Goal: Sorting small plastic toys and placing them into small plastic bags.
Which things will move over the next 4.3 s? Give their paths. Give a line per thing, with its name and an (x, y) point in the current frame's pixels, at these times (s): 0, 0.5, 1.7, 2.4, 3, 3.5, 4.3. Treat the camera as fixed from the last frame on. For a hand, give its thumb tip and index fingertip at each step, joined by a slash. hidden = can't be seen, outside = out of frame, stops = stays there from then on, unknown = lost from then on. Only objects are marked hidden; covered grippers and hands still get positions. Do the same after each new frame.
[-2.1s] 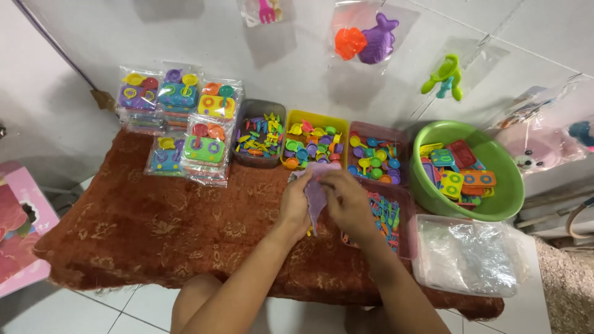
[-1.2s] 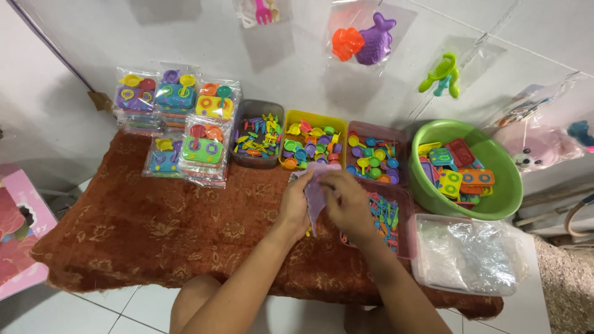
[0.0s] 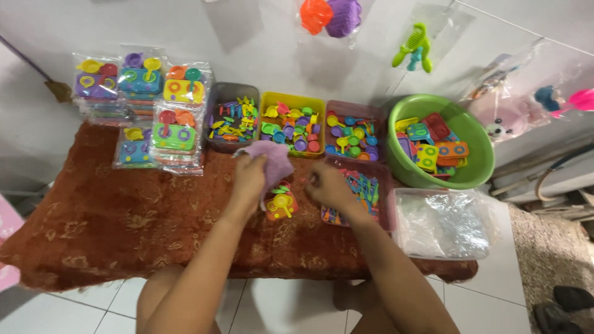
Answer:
purple cleaning cloth: (270, 163) (263, 165) (307, 196) (303, 184) (305, 181) (305, 184) (306, 187)
bunch of blue toy utensils: hidden hidden (317, 193) (306, 180) (306, 183) (304, 193) (306, 196)
left hand: (269, 153)/(273, 158) (250, 141)/(250, 149) (314, 170)/(314, 177) (304, 169)/(300, 169) (271, 153)/(294, 158) (306, 174)/(300, 168) (304, 179)/(305, 168)
right hand: (306, 186)/(310, 181) (345, 184)/(347, 181) (330, 184)/(325, 172) (323, 170)/(318, 170) (313, 168)/(316, 160) (318, 165)/(326, 177) (319, 173)/(317, 174)

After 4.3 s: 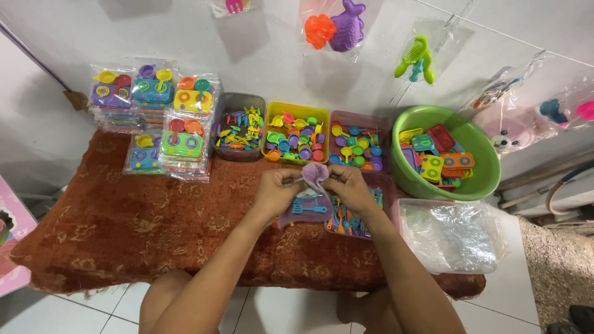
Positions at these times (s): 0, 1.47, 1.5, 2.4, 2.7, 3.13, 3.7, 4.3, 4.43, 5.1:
purple cleaning cloth: (309, 195) (307, 189) (307, 189) (291, 168) (305, 181) (301, 186) (300, 187) (304, 193) (303, 193) (300, 188)
bunch of blue toy utensils: (309, 204) (307, 184) (306, 184) (318, 167) (316, 178) (316, 174) (306, 163) (309, 168) (309, 168) (306, 162)
left hand: (307, 187)/(308, 176) (292, 170)/(295, 164) (290, 169)/(293, 163) (267, 166)/(276, 159) (298, 171)/(304, 163) (301, 171)/(302, 164) (303, 172)/(291, 159) (307, 180)/(301, 168) (303, 179)/(299, 169) (289, 166)/(291, 162)
right hand: (321, 182)/(320, 182) (327, 159)/(326, 177) (328, 158)/(326, 178) (322, 169)/(323, 169) (318, 181)/(319, 178) (334, 166)/(326, 163) (319, 179)/(321, 171) (312, 179)/(319, 174) (312, 179)/(317, 174) (310, 175)/(314, 169)

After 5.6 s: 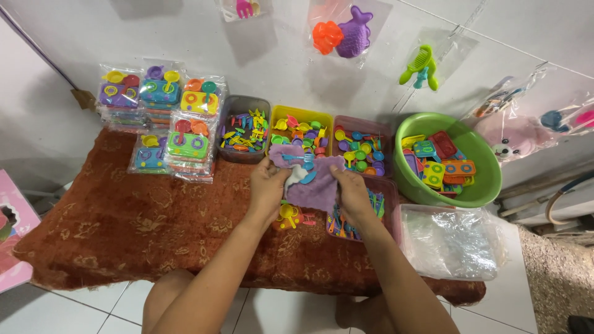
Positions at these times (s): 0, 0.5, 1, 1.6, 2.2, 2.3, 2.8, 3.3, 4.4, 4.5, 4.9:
purple cleaning cloth: (309, 181) (308, 181) (312, 193) (320, 188) (316, 193) (316, 190) (312, 189) (309, 181) (314, 188) (312, 186) (312, 175)
bunch of blue toy utensils: (303, 166) (315, 188) (318, 196) (317, 195) (319, 197) (318, 197) (318, 181) (318, 165) hidden hidden (317, 162)
left hand: (292, 171)/(287, 153) (306, 172)/(303, 160) (310, 176)/(307, 169) (311, 182)/(307, 172) (309, 178)/(312, 167) (309, 177)/(310, 168) (309, 175)/(308, 167) (306, 169)/(303, 159) (312, 178)/(310, 172) (310, 174)/(309, 175) (316, 182)/(307, 172)
right hand: (334, 168)/(339, 185) (323, 170)/(320, 172) (321, 178)/(321, 179) (344, 154)/(338, 171) (320, 176)/(323, 174) (323, 176)/(323, 172) (314, 179)/(319, 175) (320, 175)/(319, 170) stops

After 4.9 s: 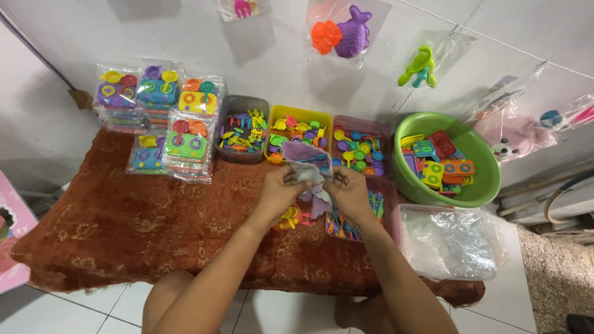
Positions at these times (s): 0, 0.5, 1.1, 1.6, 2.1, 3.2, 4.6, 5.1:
purple cleaning cloth: (311, 175) (314, 174) (307, 173) (282, 160) (292, 183) (301, 206) (227, 195) (227, 195)
bunch of blue toy utensils: (316, 162) (318, 158) (322, 171) (321, 165) (297, 172) (340, 149) (312, 215) (312, 215)
left hand: (314, 183)/(306, 172) (311, 177)/(307, 175) (309, 176)/(300, 183) (272, 153)/(276, 160) (282, 165)/(287, 173) (277, 193)/(276, 184) (288, 200)/(277, 182) (329, 231)/(328, 206)
right hand: (320, 180)/(319, 172) (320, 177)/(325, 172) (336, 173)/(334, 159) (328, 167)/(327, 172) (301, 188)/(306, 172) (348, 157)/(347, 154) (420, 238)/(421, 235) (415, 204)/(413, 202)

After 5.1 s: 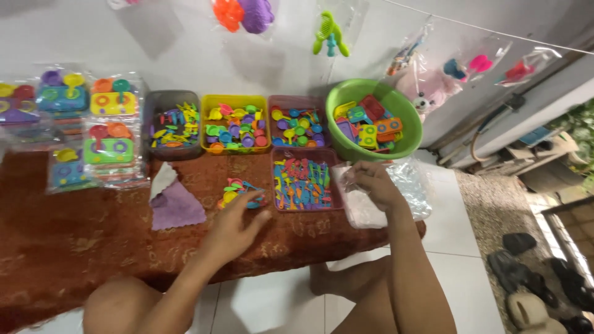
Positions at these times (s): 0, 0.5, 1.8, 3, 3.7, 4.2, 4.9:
small clear plastic bag: (356, 186) (257, 212) (217, 175) (246, 195) (250, 208) (248, 207) (245, 204)
orange toy stove: (228, 201) hidden (222, 210) (257, 154) (253, 163) (255, 169) (256, 174)
left hand: (267, 217)/(263, 193) (250, 192)/(244, 188) (208, 165)/(210, 161) (250, 189)/(250, 185) (255, 198)/(256, 197) (255, 194)/(257, 193) (253, 186)/(252, 188)
right hand: (350, 176)/(348, 174) (289, 147)/(261, 173) (231, 221)/(218, 195) (269, 154)/(269, 144) (264, 163)/(266, 153) (266, 165)/(266, 160) (261, 173)/(261, 161)

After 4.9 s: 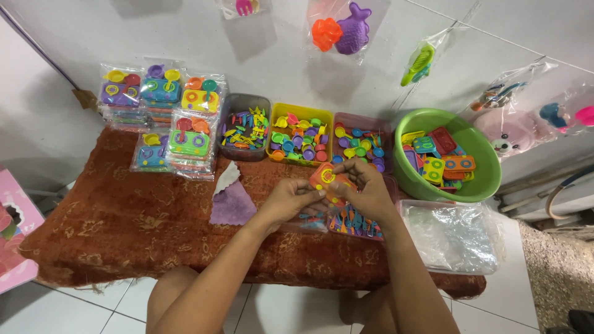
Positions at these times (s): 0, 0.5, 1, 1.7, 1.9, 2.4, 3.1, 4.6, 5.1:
small clear plastic bag: (314, 212) (314, 214) (313, 218) (310, 202) (310, 201) (319, 186) (346, 185) (338, 192) (337, 193)
orange toy stove: (330, 184) (327, 187) (323, 197) (314, 185) (314, 184) (318, 183) (343, 190) (334, 204) (333, 205)
left hand: (326, 195)/(322, 197) (325, 189)/(325, 186) (321, 181)/(322, 181) (309, 174)/(309, 174) (313, 177)/(312, 171) (323, 206)/(320, 177) (319, 211)/(321, 205) (320, 202)/(320, 194) (316, 206)/(315, 201)
right hand: (335, 184)/(336, 172) (331, 182)/(330, 167) (330, 177)/(331, 171) (326, 179)/(323, 180) (325, 178)/(324, 176) (336, 173)/(337, 169) (366, 169)/(364, 173) (355, 169)/(353, 174) (359, 167)/(355, 175)

